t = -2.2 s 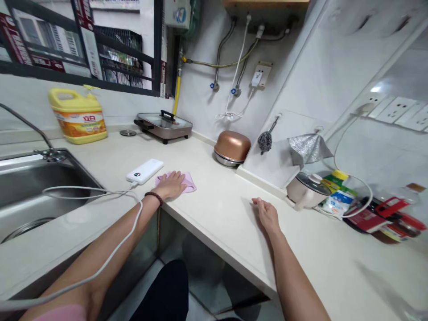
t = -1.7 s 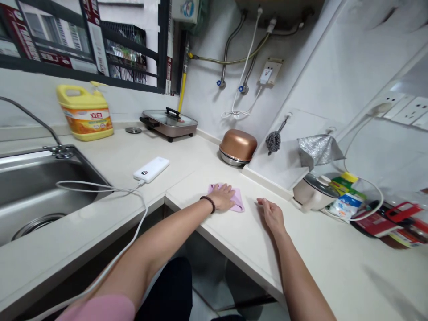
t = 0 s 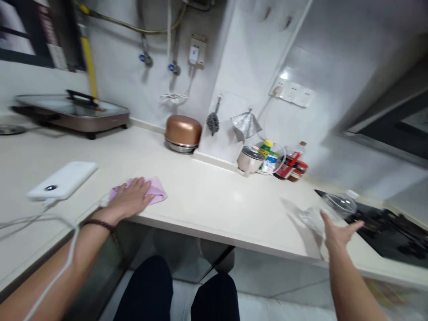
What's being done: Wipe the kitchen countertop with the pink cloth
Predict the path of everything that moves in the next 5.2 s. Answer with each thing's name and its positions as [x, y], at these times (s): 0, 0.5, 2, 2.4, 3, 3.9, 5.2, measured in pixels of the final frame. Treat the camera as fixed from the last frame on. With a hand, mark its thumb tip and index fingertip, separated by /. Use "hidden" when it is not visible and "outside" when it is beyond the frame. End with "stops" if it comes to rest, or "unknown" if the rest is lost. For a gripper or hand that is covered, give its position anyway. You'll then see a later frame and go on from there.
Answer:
pink cloth: [144, 191] [131, 188] [215, 190] [149, 161] [201, 168] [174, 158] [160, 177]
large clear plastic bottle: [328, 214] hidden hidden [288, 201] stops
left hand: [151, 194]/[149, 182] [139, 191]/[136, 179] [225, 195]/[222, 185] [157, 162]/[152, 158] [208, 171]/[206, 165] [181, 159]/[177, 155] [168, 179]/[163, 171]

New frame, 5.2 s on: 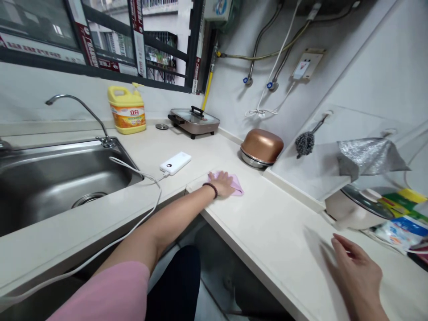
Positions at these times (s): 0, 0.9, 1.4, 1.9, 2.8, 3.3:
pink cloth: [229, 184] [213, 186] [297, 252] [237, 174] [311, 269] [280, 216]
left hand: [235, 189]/[233, 179] [220, 192]/[216, 180] [306, 265]/[300, 242] [244, 178]/[238, 170] [318, 283]/[323, 265] [285, 190]/[284, 194]

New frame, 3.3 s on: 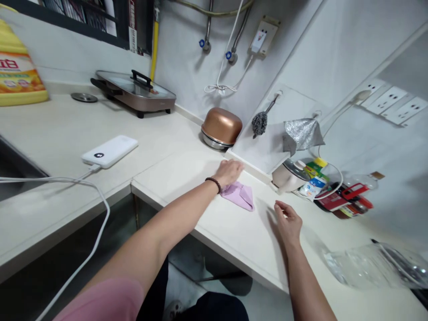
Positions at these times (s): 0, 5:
pink cloth: [238, 195] [302, 267]
left hand: [243, 171]/[242, 174] [243, 183]/[238, 188]
right hand: [276, 207]/[275, 204] [302, 284]/[296, 257]

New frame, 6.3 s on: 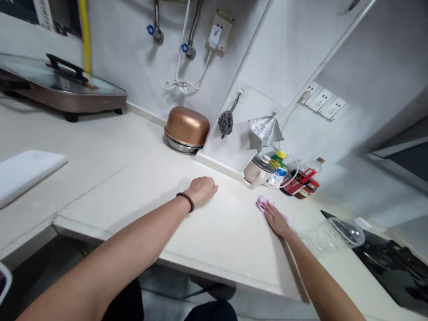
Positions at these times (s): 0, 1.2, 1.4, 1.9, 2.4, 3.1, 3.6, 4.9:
pink cloth: [267, 209] [257, 200] [255, 204] [247, 248] [234, 190] [223, 222] [220, 203] [279, 247]
left hand: [215, 187]/[210, 192] [215, 188]/[211, 193] [214, 186]/[210, 190] [216, 189]/[212, 193] [216, 189]/[213, 191] [211, 183]/[209, 186] [212, 183]/[210, 185] [206, 175]/[205, 178]
right hand: [265, 212]/[261, 204] [255, 204]/[251, 197] [253, 210]/[249, 202] [250, 268]/[241, 244] [232, 197]/[229, 189] [225, 238]/[218, 221] [220, 214]/[214, 201] [278, 262]/[272, 242]

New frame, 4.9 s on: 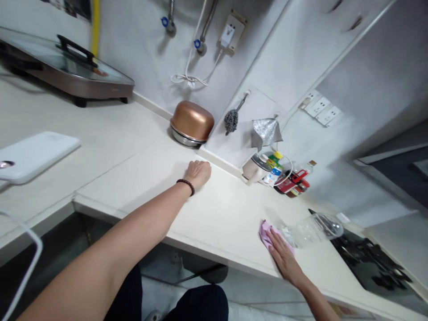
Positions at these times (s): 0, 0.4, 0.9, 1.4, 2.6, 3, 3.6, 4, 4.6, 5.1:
pink cloth: [271, 236] [277, 235] [273, 203] [261, 190] [296, 250] [289, 243] [246, 232] [247, 211] [228, 187] [227, 233]
left hand: [210, 168]/[208, 171] [223, 181]/[221, 173] [227, 185]/[218, 193] [227, 184]/[219, 192] [219, 182]/[211, 188] [217, 182]/[210, 188] [216, 181]/[210, 186] [219, 183]/[213, 189] [218, 178]/[213, 181] [215, 169]/[211, 175]
right hand: [269, 249]/[265, 232] [275, 247]/[272, 231] [269, 203]/[266, 201] [257, 190]/[254, 187] [293, 258]/[288, 244] [287, 252]/[282, 238] [247, 247]/[241, 228] [245, 221]/[242, 208] [225, 193]/[224, 185] [230, 249]/[222, 228]

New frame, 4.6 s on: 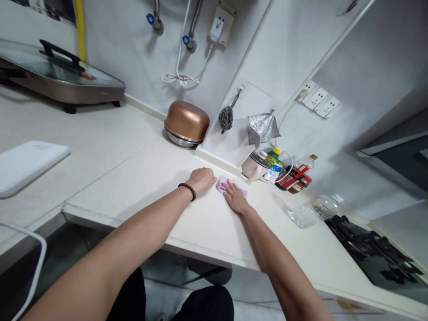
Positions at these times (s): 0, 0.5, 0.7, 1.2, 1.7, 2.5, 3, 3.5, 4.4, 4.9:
pink cloth: [227, 186] [226, 234] [234, 206] [213, 171] [204, 212] [247, 193] [207, 173] [205, 183] [224, 195] [182, 207]
left hand: [214, 178]/[210, 181] [211, 169]/[208, 175] [215, 160]/[211, 172] [200, 142]/[199, 152] [197, 145]/[197, 154] [202, 145]/[200, 155] [202, 142]/[200, 152] [195, 144]/[194, 153] [200, 140]/[197, 150] [200, 143]/[195, 151]
right hand: [224, 193]/[222, 184] [229, 252]/[220, 230] [234, 218]/[229, 204] [206, 175]/[205, 169] [204, 229]/[197, 212] [242, 195]/[240, 189] [190, 175]/[192, 167] [202, 191]/[199, 182] [219, 202]/[218, 192] [168, 227]/[164, 208]

